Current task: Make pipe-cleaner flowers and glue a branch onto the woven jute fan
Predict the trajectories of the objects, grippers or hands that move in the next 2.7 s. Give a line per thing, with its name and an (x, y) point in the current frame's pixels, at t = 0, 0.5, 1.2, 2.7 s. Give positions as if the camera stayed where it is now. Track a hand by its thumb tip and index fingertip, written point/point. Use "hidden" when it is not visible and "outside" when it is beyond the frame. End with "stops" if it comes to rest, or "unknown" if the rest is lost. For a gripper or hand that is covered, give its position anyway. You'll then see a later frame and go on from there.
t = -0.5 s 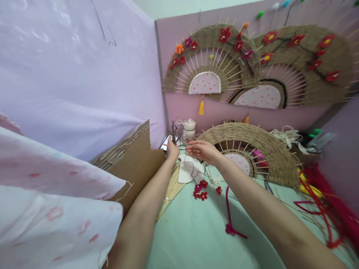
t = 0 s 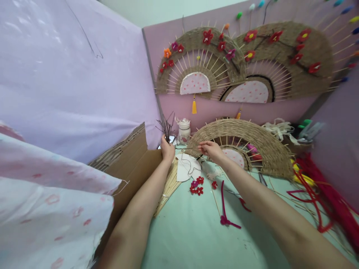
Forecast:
bunch of dark twigs: (167, 131) (180, 149) (177, 150) (167, 149)
undecorated woven jute fan: (236, 143) (236, 143) (234, 140) (235, 129)
left hand: (170, 145)/(166, 133) (176, 157)/(178, 147) (175, 157)/(172, 145) (180, 161)/(177, 160)
right hand: (201, 147)/(200, 144) (214, 150)/(213, 147) (222, 136)/(224, 135) (235, 130)/(238, 128)

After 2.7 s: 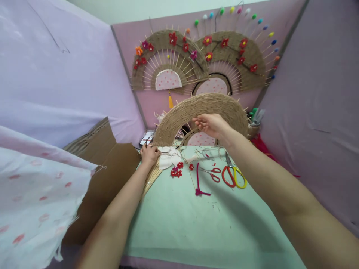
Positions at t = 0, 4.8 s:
bunch of dark twigs: (148, 143) (146, 152)
undecorated woven jute fan: (201, 118) (202, 133)
right hand: (198, 118)/(200, 116) (166, 117)/(156, 115)

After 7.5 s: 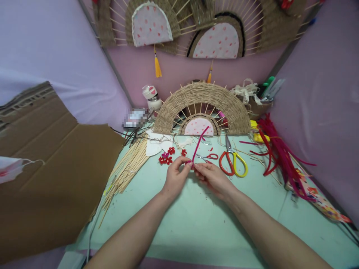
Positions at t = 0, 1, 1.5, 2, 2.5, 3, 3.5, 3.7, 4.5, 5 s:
left hand: (191, 163)/(191, 164) (193, 163)/(191, 163) (194, 165)/(193, 165) (192, 164)/(193, 168) (191, 165)/(192, 165) (193, 168)/(193, 170) (190, 170)/(185, 174) (189, 167)/(187, 170) (197, 169)/(195, 169) (192, 165)/(192, 165)
right hand: (194, 164)/(195, 171) (203, 161)/(202, 155) (196, 165)/(199, 171) (194, 167)/(195, 166) (195, 166)/(194, 165) (193, 169)/(194, 167) (194, 172)/(190, 173) (195, 170)/(192, 169) (194, 170)/(200, 168) (198, 165)/(197, 165)

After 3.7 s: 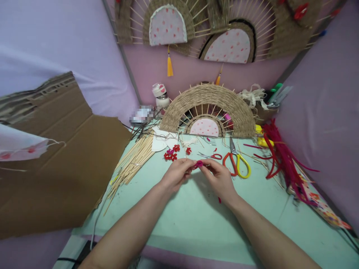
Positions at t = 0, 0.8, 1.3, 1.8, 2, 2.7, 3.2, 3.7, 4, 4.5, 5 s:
magenta pipe-cleaner flower with stem: (199, 164) (203, 163) (199, 162) (201, 160) (199, 161) (197, 163) (183, 161) (189, 158) (188, 159) (199, 167) (206, 159)
left hand: (195, 163)/(193, 166) (203, 165)/(201, 165) (198, 161)/(198, 162) (203, 167)/(199, 160) (202, 166)/(200, 161) (197, 168)/(200, 161) (178, 158)/(180, 155) (188, 154)/(186, 155) (191, 161)/(189, 158) (199, 165)/(198, 165) (194, 160)/(192, 156)
right hand: (201, 166)/(198, 165) (200, 165)/(205, 165) (204, 161)/(202, 162) (205, 161)/(205, 166) (203, 163)/(203, 167) (203, 162)/(205, 169) (202, 165)/(201, 166) (209, 162)/(207, 158) (216, 167)/(216, 159) (203, 165)/(202, 166) (208, 158)/(208, 159)

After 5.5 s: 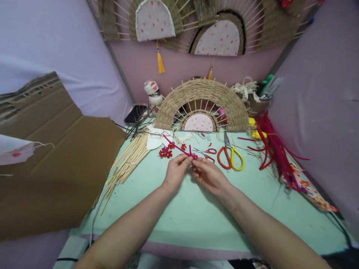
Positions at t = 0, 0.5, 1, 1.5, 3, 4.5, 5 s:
magenta pipe-cleaner flower with stem: (194, 157) (192, 159) (193, 159) (192, 159) (186, 156) (192, 159) (189, 158)
left hand: (193, 158)/(194, 159) (192, 159)/(193, 162) (193, 162)/(193, 157) (191, 161)/(193, 159) (185, 158)/(186, 157) (195, 162)/(190, 159) (190, 159)/(190, 159)

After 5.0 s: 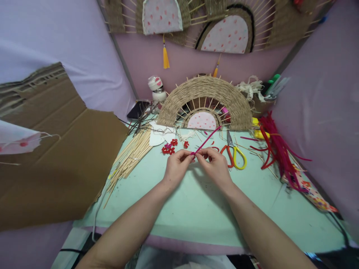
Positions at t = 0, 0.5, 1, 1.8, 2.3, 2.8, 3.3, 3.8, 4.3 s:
right hand: (198, 154)/(198, 157) (199, 155)/(198, 160) (196, 157)/(196, 160) (200, 152)/(200, 155) (199, 155)/(199, 158) (200, 160)/(200, 163) (200, 151)/(198, 157) (210, 143)/(198, 148) (197, 155)/(195, 153)

